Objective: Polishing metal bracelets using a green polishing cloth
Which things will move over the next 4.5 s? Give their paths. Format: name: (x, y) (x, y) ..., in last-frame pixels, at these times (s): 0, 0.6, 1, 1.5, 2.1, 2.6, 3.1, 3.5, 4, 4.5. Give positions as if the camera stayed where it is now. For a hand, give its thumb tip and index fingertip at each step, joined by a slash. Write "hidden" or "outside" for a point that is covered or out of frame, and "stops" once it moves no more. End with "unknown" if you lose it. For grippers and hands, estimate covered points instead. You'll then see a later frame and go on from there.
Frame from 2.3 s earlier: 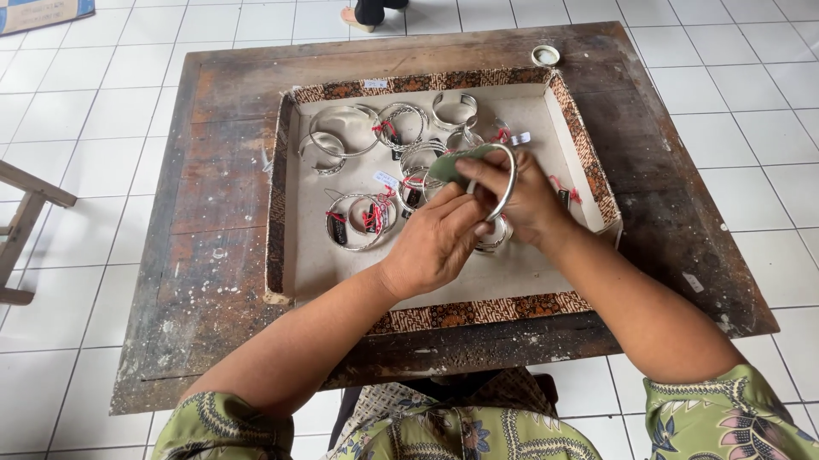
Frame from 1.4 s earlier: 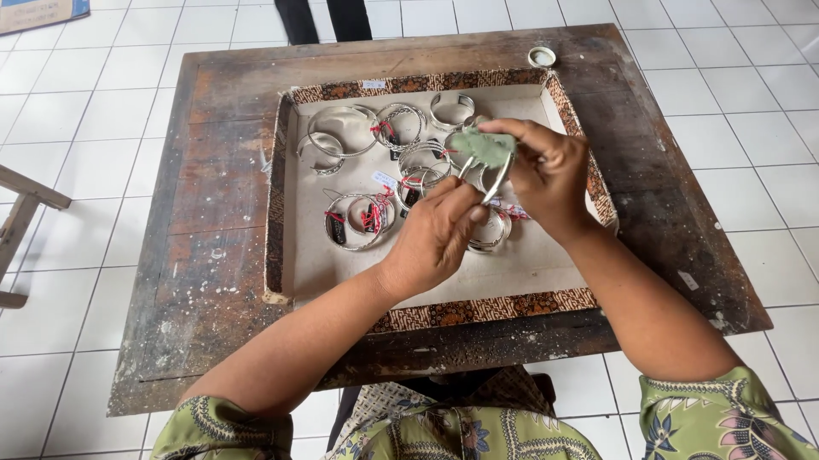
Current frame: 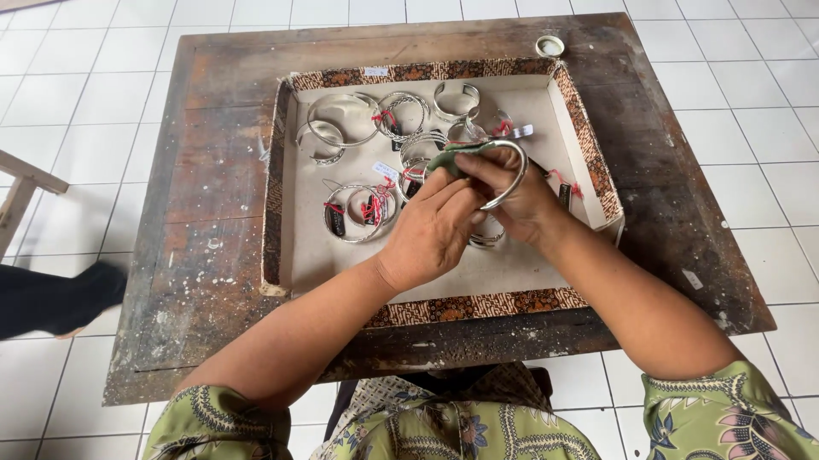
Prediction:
smooth silver bangle: (496, 175) (453, 146) (477, 163) (474, 187) (505, 185) (480, 167) (489, 169) (485, 162) (477, 160) (464, 167)
green polishing cloth: (454, 157) (476, 139) (477, 137) (470, 163) (454, 171) (475, 147) (468, 152) (475, 145) (476, 147) (468, 150)
left hand: (486, 215)/(481, 211) (429, 164)/(449, 188) (457, 182)/(478, 188) (473, 203)/(487, 217) (492, 225)/(490, 224) (471, 191)/(488, 203) (478, 210)/(484, 214) (471, 189)/(477, 198) (463, 181)/(460, 200) (454, 180)/(456, 157)
right hand: (454, 153)/(448, 153) (479, 136)/(473, 139) (492, 132)/(480, 123) (478, 168)/(458, 152) (450, 172)/(446, 173) (496, 144)/(478, 127) (467, 145)/(462, 143) (481, 137)/(473, 140) (484, 138)/(485, 130) (469, 150)/(467, 139)

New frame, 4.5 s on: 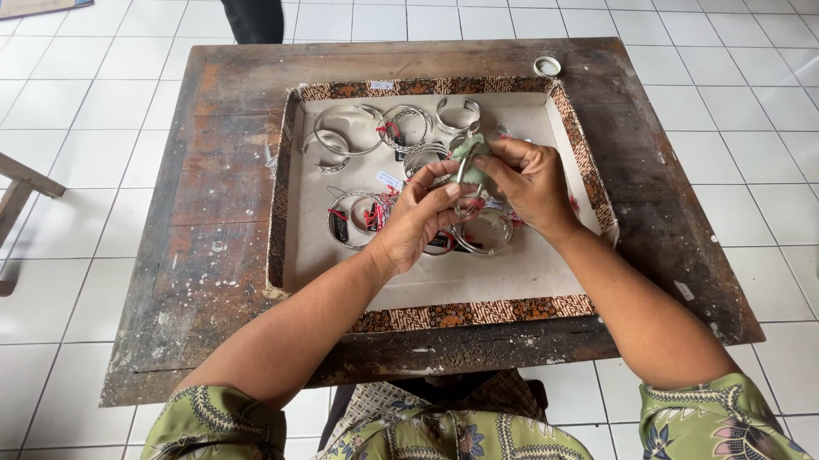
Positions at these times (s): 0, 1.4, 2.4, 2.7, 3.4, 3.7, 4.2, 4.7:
smooth silver bangle: (467, 176) (484, 164) (480, 195) (480, 195) (476, 190) (481, 197) (482, 211) (485, 200)
green polishing cloth: (471, 160) (465, 140) (467, 171) (465, 172) (461, 161) (468, 164) (464, 183) (475, 167)
left hand: (458, 188)/(459, 167) (487, 195)/(447, 130) (496, 235)/(473, 140) (503, 242)/(473, 142) (498, 237)/(471, 144) (497, 237)/(458, 133) (491, 222)/(463, 137) (502, 241)/(448, 126)
right hand: (472, 160)/(471, 149) (463, 135)/(461, 137) (471, 166)/(468, 161) (464, 168)/(466, 167) (461, 165)/(456, 171) (478, 163)/(476, 169) (481, 186)/(469, 168) (487, 153)/(474, 144)

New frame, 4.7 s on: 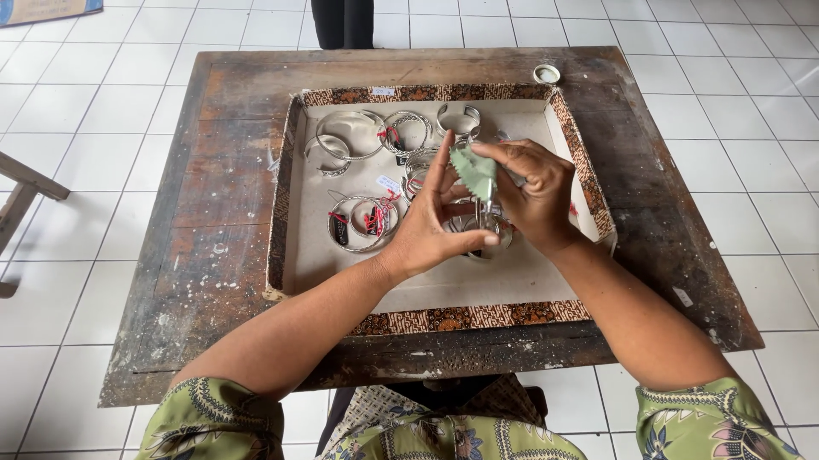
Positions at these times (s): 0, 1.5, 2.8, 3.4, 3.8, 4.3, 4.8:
smooth silver bangle: (484, 204) (469, 216) (478, 201) (478, 177) (475, 217) (455, 175) (461, 180)
green polishing cloth: (473, 171) (459, 185) (474, 183) (467, 158) (465, 176) (479, 160) (479, 165)
left hand: (500, 244)/(447, 132) (476, 209)/(463, 152) (486, 219)/(482, 192) (480, 217)/(451, 137) (465, 191)/(479, 188) (451, 177)/(454, 142) (449, 180)/(462, 140)
right hand: (485, 158)/(473, 149) (477, 185)/(465, 172) (496, 171)/(484, 161) (454, 169)/(460, 158) (476, 165)/(471, 153) (483, 155)/(488, 170) (475, 163)/(481, 161)

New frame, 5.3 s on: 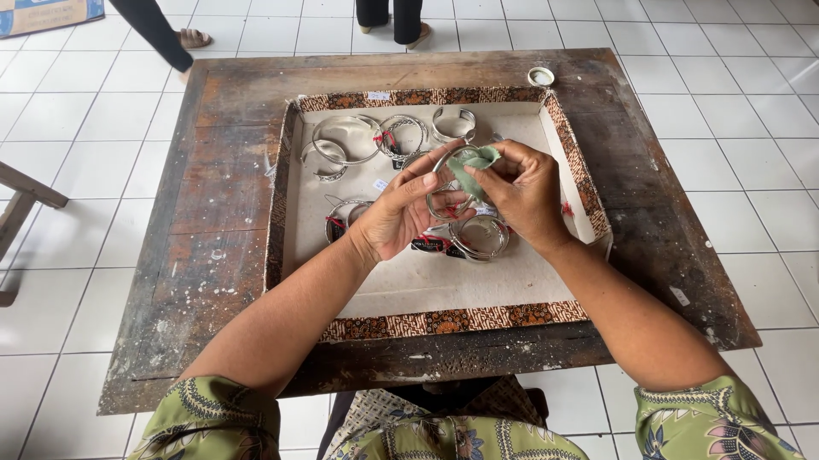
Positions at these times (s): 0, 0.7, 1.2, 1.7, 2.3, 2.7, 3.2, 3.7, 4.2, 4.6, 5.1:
smooth silver bangle: (454, 184) (468, 199) (479, 198) (476, 197) (476, 196) (474, 195) (469, 203) (477, 194) (466, 219) (477, 192) (463, 215)
green polishing cloth: (471, 167) (471, 176) (483, 174) (476, 173) (472, 170) (468, 168) (464, 184) (471, 167) (457, 178) (471, 167) (459, 177)
left hand: (438, 179)/(460, 145) (468, 206)/(480, 185) (489, 249)/(485, 177) (479, 217)/(484, 195) (486, 242)/(460, 150) (475, 216)/(470, 183) (477, 220)/(468, 197) (475, 218)/(471, 175) (468, 221)/(468, 198) (490, 240)/(471, 160) (474, 210)/(474, 192)
right hand: (469, 168)/(473, 162) (489, 166)/(480, 158) (493, 171)/(483, 154) (484, 170)/(475, 156) (485, 171)/(472, 155) (486, 164)/(468, 150) (475, 177)/(464, 164) (486, 165)/(474, 151) (471, 194)/(456, 186) (481, 162)/(473, 152) (472, 185)/(460, 173)

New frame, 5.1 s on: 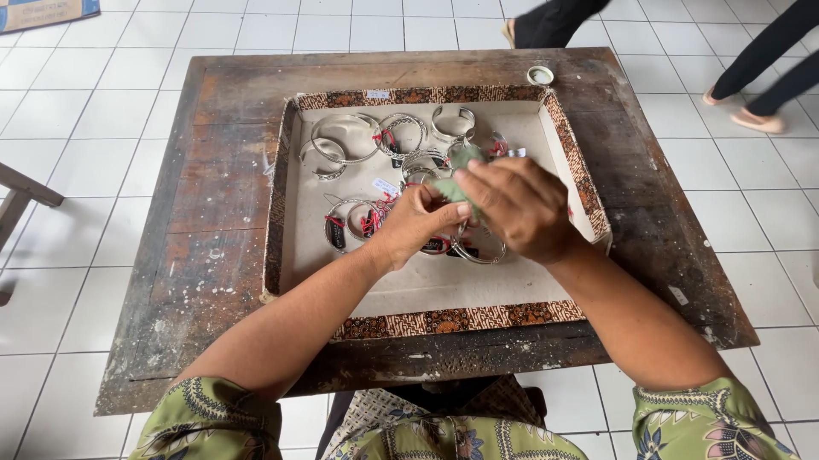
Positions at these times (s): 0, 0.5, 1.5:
smooth silver bangle: (463, 215) (478, 192) (475, 188)
green polishing cloth: (459, 176) (467, 162) (467, 165)
left hand: (474, 209)/(474, 192) (481, 228)/(476, 175) (481, 229)/(462, 143)
right hand: (473, 184)/(460, 172) (477, 160)/(474, 148) (475, 163)/(469, 151)

